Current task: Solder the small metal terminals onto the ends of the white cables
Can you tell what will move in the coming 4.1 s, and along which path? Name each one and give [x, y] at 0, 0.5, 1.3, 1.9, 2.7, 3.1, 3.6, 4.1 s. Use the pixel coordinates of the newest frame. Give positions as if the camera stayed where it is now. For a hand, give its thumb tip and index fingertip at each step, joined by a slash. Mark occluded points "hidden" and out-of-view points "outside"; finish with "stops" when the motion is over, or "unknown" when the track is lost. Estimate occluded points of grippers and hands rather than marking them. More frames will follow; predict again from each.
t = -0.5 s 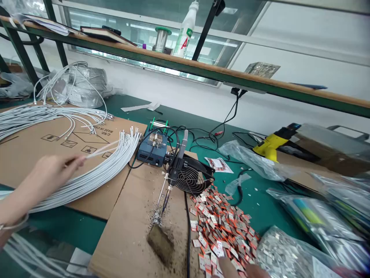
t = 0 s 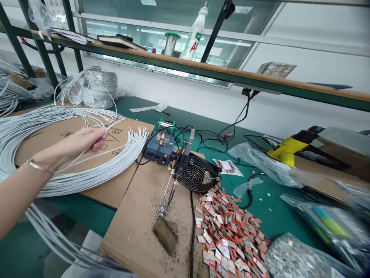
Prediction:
white cable: [107, 129] outside outside outside outside outside outside outside
left hand: [111, 133]/[105, 142] outside outside outside outside outside outside outside

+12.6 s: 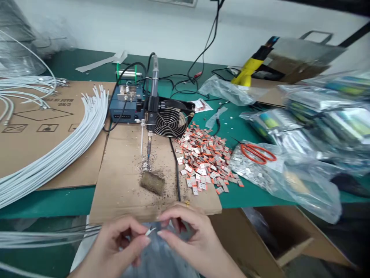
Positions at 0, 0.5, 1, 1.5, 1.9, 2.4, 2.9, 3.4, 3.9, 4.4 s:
white cable: [149, 232] [123, 223] [100, 215] [107, 201] [108, 198] [108, 196] [109, 194] [108, 197] stops
small orange and metal terminal: hidden [191, 182] [158, 167] [152, 163] stops
right hand: [165, 225]/[162, 219] [197, 189]/[193, 186] [157, 168]/[159, 167] [148, 164]/[151, 163] stops

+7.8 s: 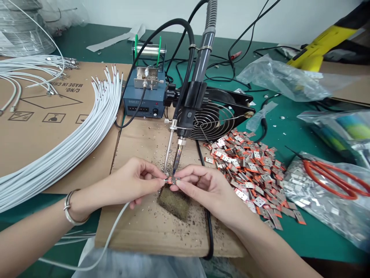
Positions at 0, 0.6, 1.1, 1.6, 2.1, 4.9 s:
white cable: [114, 225] [110, 229] [111, 230] [111, 232] [119, 236] hidden
small orange and metal terminal: [175, 181] [175, 182] [176, 183] [176, 182] [164, 195] hidden
left hand: [168, 182]/[164, 186] [161, 183]/[160, 190] [163, 185]/[163, 191] [162, 185]/[161, 192] [151, 206]/[146, 212] [148, 56]/[140, 64]
right hand: [174, 182]/[172, 178] [174, 183]/[172, 181] [175, 185]/[174, 183] [175, 187]/[173, 182] [179, 195]/[173, 191] unknown

